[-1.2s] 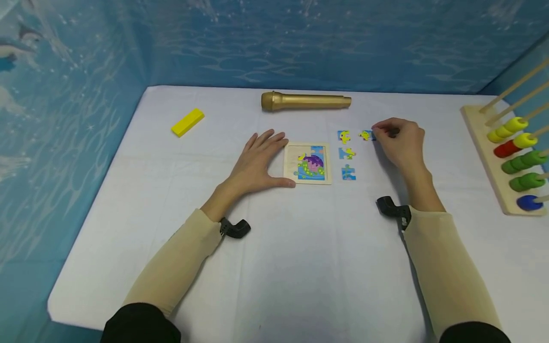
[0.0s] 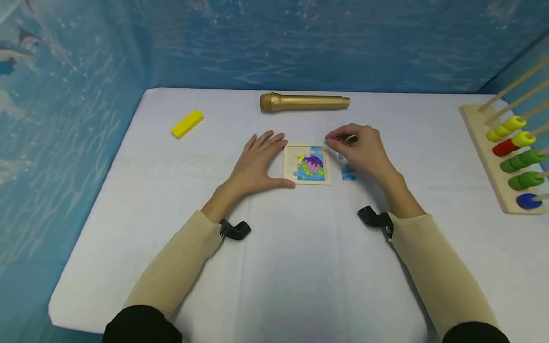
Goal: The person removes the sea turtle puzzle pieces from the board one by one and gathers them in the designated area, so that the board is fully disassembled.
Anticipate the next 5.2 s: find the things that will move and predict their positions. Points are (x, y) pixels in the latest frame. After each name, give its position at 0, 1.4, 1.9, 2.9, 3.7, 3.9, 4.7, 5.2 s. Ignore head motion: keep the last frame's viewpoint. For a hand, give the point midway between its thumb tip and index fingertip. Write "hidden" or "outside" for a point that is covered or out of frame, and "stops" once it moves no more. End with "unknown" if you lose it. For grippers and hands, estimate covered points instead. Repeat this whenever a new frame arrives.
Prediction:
yellow, purple and green puzzle piece: (305, 163) (307, 162) (307, 161) (338, 145) (366, 146) (367, 148) (370, 152) (371, 152)
right hand: (337, 140) (317, 164) (316, 163) (349, 144) (381, 147) (382, 150) (387, 154) (387, 152)

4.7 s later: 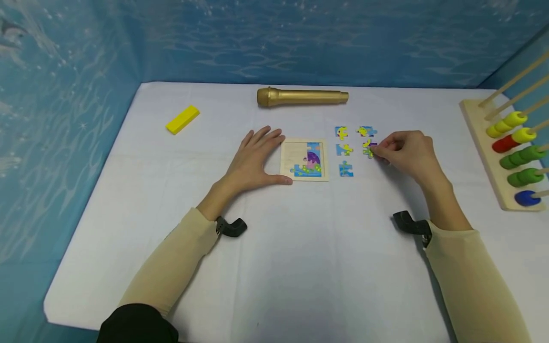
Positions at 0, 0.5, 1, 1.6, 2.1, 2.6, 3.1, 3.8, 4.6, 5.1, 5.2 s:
blue and green puzzle piece: (301, 171) (301, 171) (301, 171) (301, 171) (301, 171) (301, 170) (301, 169) (304, 170) (350, 165) (374, 170) (373, 170)
right hand: (385, 150) (386, 149) (371, 141) (335, 153) (315, 166) (315, 171) (314, 169) (316, 171) (366, 162) (388, 165) (389, 166)

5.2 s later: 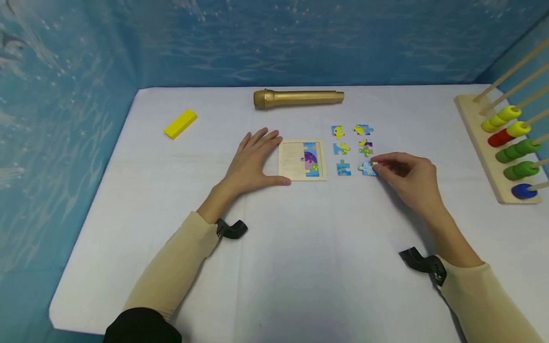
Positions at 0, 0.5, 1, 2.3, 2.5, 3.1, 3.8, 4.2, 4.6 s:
right hand: (384, 163) (385, 163) (383, 166) (390, 157) (390, 153) (358, 132) (323, 145) (320, 149) (320, 150)

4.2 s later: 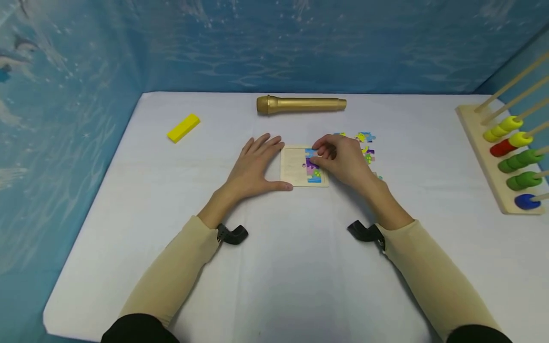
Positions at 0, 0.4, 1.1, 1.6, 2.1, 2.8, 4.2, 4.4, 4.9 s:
blue corner puzzle piece with purple tab: (311, 153) (312, 153) (312, 153) (312, 153) (312, 153) (312, 152) (389, 136) stops
right hand: (322, 155) (322, 155) (322, 155) (322, 157) (323, 155) (323, 154) (400, 129) (401, 130) (379, 128)

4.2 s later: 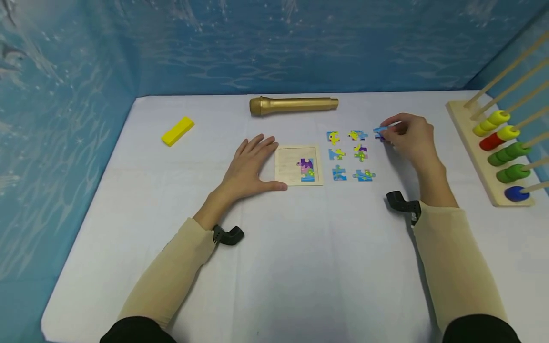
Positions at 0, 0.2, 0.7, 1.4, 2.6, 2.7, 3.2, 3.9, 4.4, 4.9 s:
purple, pink and blue puzzle piece: (306, 164) (306, 164) (306, 164) (307, 164) (307, 158) (307, 155) (322, 155) (384, 150) stops
right hand: (392, 127) (393, 127) (370, 127) (319, 166) (317, 163) (317, 160) (332, 154) (401, 145) (396, 149) (397, 149)

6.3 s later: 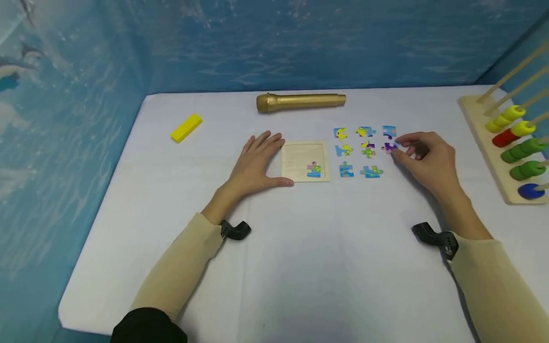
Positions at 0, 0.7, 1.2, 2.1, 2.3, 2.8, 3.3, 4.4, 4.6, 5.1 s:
pink, green and blue corner puzzle piece: (314, 171) (314, 171) (314, 171) (314, 171) (314, 171) (313, 170) (313, 170) (322, 170) (340, 170) (392, 170)
right hand: (407, 145) (410, 141) (410, 142) (390, 144) (368, 150) (328, 169) (326, 173) (337, 166) (354, 165) (409, 164)

